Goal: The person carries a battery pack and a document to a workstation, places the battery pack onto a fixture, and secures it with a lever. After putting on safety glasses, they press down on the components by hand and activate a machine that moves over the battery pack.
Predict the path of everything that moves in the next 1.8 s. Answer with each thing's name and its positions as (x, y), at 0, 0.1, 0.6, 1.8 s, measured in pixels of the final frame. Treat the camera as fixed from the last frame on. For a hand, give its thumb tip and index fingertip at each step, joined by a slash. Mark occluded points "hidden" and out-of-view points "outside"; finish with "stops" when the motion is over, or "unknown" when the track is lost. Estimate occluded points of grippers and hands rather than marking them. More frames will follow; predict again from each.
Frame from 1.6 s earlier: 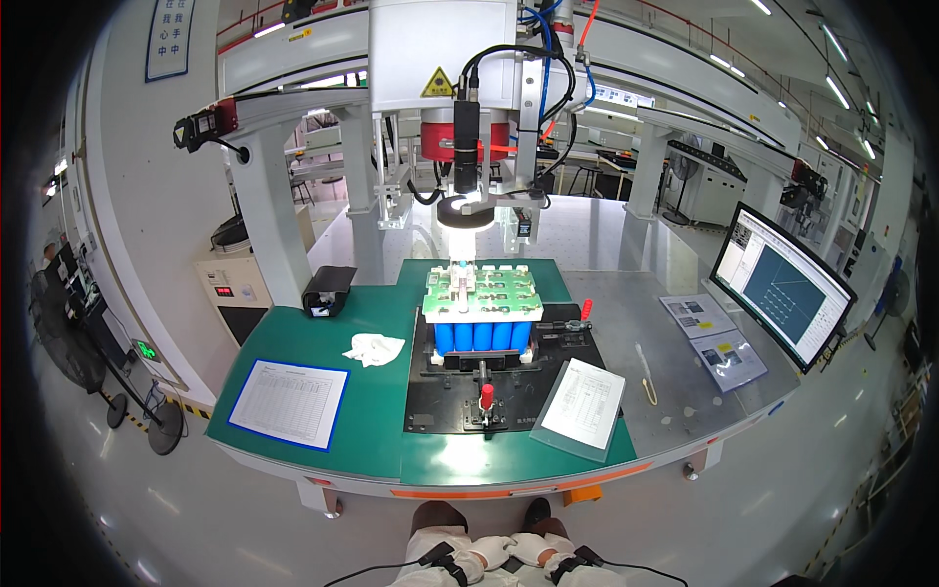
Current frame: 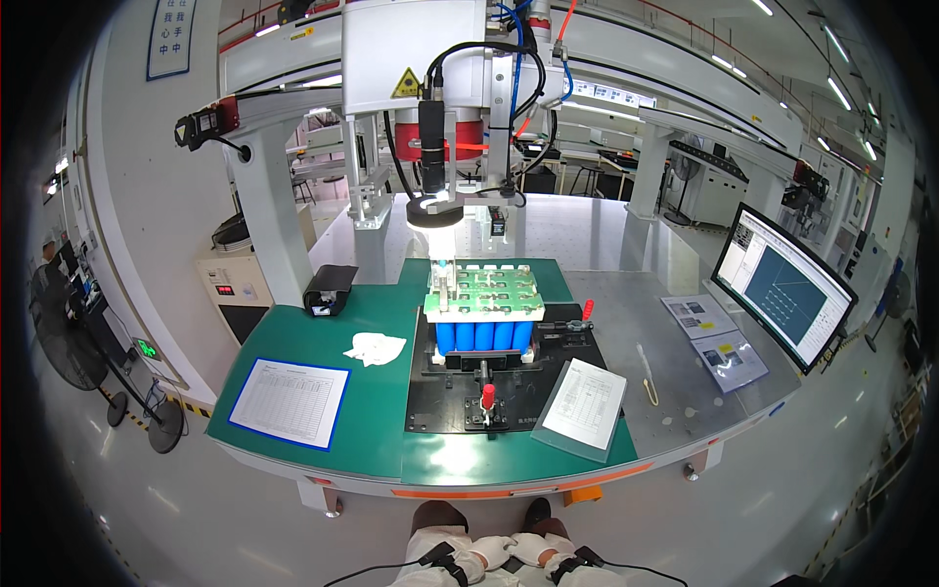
left hand: (512, 551)/(514, 543) (511, 551)/(514, 543) (464, 484)/(469, 471) (412, 548)/(397, 511)

